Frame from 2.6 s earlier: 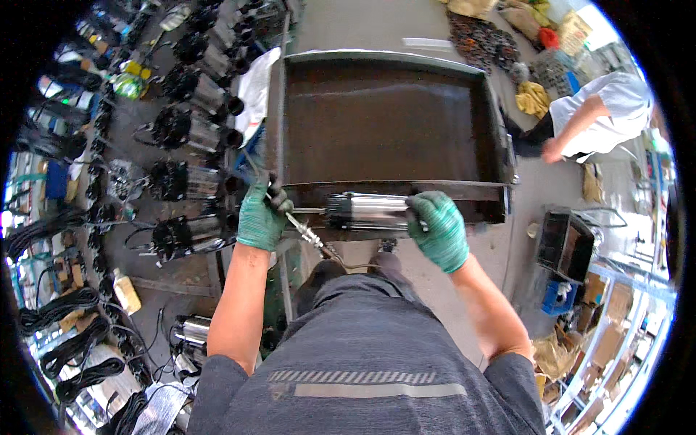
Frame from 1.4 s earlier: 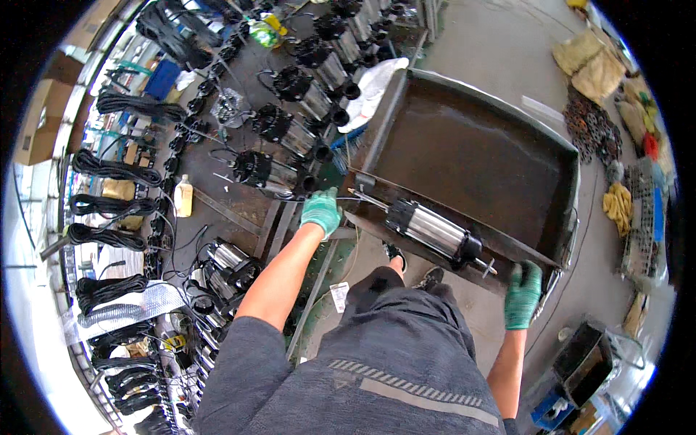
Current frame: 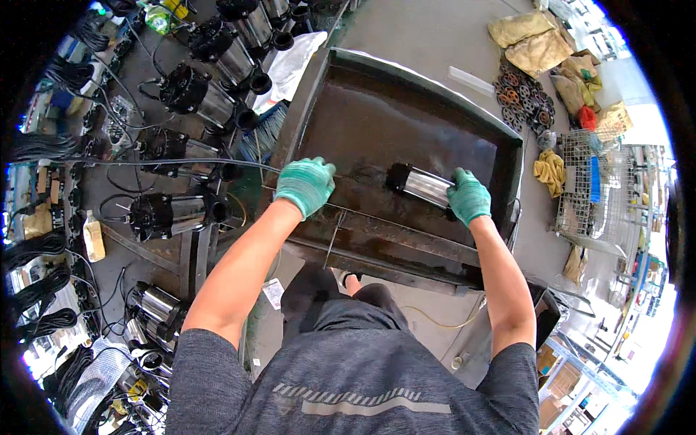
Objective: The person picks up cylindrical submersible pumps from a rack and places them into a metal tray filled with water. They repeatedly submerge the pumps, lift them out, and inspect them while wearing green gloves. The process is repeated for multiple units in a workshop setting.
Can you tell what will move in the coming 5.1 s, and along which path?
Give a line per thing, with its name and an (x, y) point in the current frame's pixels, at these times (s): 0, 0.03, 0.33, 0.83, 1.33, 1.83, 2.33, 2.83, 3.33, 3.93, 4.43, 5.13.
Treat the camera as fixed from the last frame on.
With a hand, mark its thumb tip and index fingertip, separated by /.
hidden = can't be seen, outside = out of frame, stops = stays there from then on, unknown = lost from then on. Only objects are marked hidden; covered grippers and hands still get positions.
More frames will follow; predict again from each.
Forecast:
steel and black submersible pump: (424, 186) (422, 185) (409, 177) (396, 167) stops
left hand: (329, 178)/(327, 173) (327, 177)/(325, 172) (319, 169)/(312, 169) (316, 168)/(308, 170) (310, 163)/(300, 166) stops
right hand: (452, 188)/(456, 176) (450, 187)/(454, 174) (433, 179)/(439, 164) (457, 200)/(461, 186) (485, 219)/(485, 224) stops

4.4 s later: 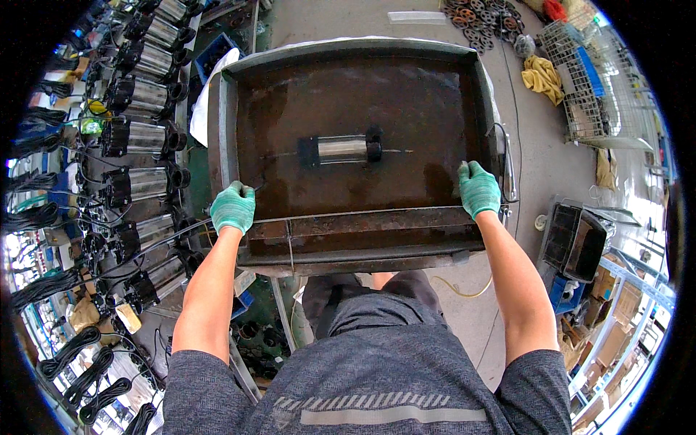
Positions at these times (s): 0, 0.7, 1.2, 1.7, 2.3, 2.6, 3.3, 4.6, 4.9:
steel and black submersible pump: (340, 149) (340, 149) (340, 149) (346, 150) (352, 158) (342, 164) (343, 173) (317, 201) (297, 240)
metal T-handle shaft sleeve: (397, 151) (397, 151) (397, 151) (397, 151) (384, 167) (372, 176) (372, 185) (374, 212) (379, 234)
left hand: (246, 186)/(241, 191) (246, 187)/(242, 190) (251, 185)/(248, 174) (361, 148)/(357, 147) (339, 151)/(333, 150) (326, 161)/(319, 159) (328, 171)/(318, 168) (340, 217)/(309, 221) (367, 258)/(332, 260)
right hand: (464, 163)/(469, 172) (464, 163)/(469, 171) (462, 164)/(465, 170) (461, 162)/(461, 170) (459, 161)/(459, 169) (459, 162)/(460, 170) (459, 162)/(460, 168) (385, 215)/(388, 204) (388, 234)/(386, 228)

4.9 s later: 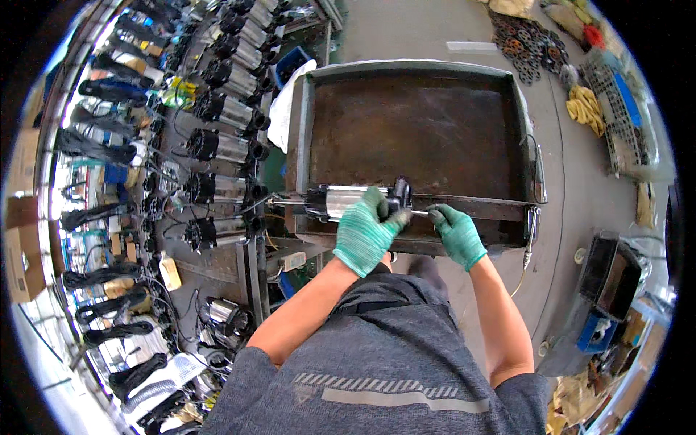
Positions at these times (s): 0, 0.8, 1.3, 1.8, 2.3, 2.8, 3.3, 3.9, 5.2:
steel and black submersible pump: (357, 202) (381, 229) (374, 229) stops
metal T-handle shaft sleeve: (424, 213) (444, 235) (454, 240) stops
metal T-handle socket wrench: (285, 201) (285, 201) (312, 228) (315, 227) (319, 225) (322, 221) (320, 223) (324, 222) (301, 202)
left hand: (412, 217)/(383, 216) (358, 235)/(345, 222) (307, 218)/(312, 218) (317, 222)/(318, 217) (317, 207)/(323, 215) (316, 208)/(320, 211) (313, 216)/(314, 219) (313, 211)/(317, 214) (316, 226)/(318, 209)
right hand: (432, 214)/(431, 212) (448, 234)/(445, 233) (399, 218)/(402, 207) (409, 213)/(410, 206) (407, 211)/(409, 206) stops

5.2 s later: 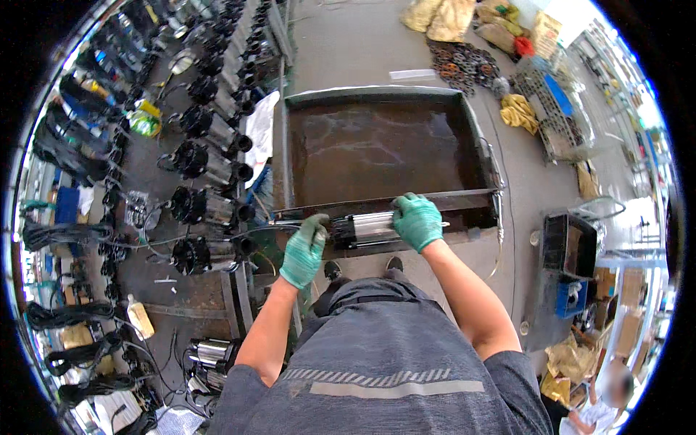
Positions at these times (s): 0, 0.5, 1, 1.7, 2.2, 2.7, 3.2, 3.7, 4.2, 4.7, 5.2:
steel and black submersible pump: (373, 227) (377, 226) (375, 227) (374, 226) (374, 226) (375, 226) (374, 227) (378, 228) (433, 219) stops
metal T-handle shaft sleeve: (446, 224) (429, 227) (426, 227) (431, 227) (424, 225) (429, 225) (428, 224) (491, 214) hidden hidden hidden
left hand: (324, 231)/(323, 215) (356, 249)/(344, 211) (353, 250)/(340, 212) (350, 250)/(338, 212) (349, 249)/(338, 211) (350, 250)/(338, 212) (349, 249)/(338, 211) (293, 212)/(296, 202) (297, 215)/(305, 196) (345, 223)/(353, 205) (343, 220)/(352, 206)
right hand: (397, 211)/(398, 207) (435, 224)/(441, 224) (426, 231)/(433, 231) (432, 222)/(425, 220) (422, 233)/(416, 223) (427, 227)/(417, 219) (428, 224)/(423, 219) (490, 219)/(491, 216) (465, 216)/(467, 212) (451, 221)/(449, 216) (450, 219)/(453, 214)

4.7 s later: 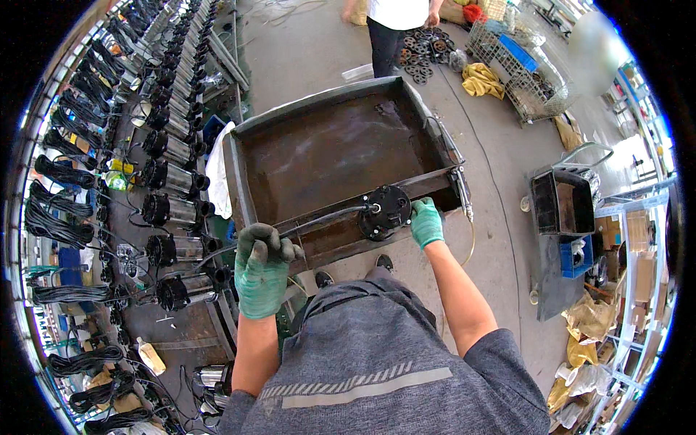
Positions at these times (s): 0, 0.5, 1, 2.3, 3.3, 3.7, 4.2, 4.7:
steel and black submersible pump: (386, 213) (385, 213) (327, 237) (381, 213) (223, 317) (195, 354) (208, 349) (208, 349)
left hand: (257, 247)/(266, 229) (259, 244)/(266, 229) (215, 252)/(218, 242) (183, 243)/(178, 238) (98, 406)/(89, 391) (109, 401)/(102, 390) (166, 372)/(158, 372) (149, 294)/(159, 281)
right hand: (414, 211)/(412, 206) (414, 209)/(416, 202) (361, 222)/(370, 207) (407, 205)/(410, 192) (292, 269)/(283, 271) (222, 333)/(225, 334) (237, 316)/(234, 315) (303, 252)/(302, 253)

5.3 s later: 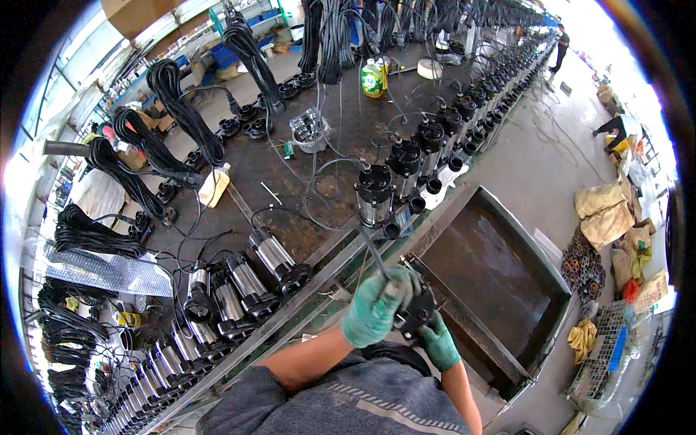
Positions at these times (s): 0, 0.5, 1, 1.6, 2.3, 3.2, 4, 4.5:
steel and black submersible pump: (413, 307) (450, 334) (450, 330) (441, 323) stops
metal T-handle shaft sleeve: hidden hidden hidden (508, 397) (487, 369) (469, 355) (473, 359) (466, 354)
left hand: (401, 287)/(409, 292) (440, 297)/(435, 295) (418, 295)/(414, 294) (401, 286)/(399, 282) (425, 321)/(418, 293) stops
right hand: (422, 327)/(423, 308) (481, 358)/(482, 345) (481, 343)/(488, 334) (498, 404)/(500, 406) (489, 379)/(491, 373) (478, 358)/(476, 358) (488, 355)/(475, 361) (476, 351)/(471, 353)

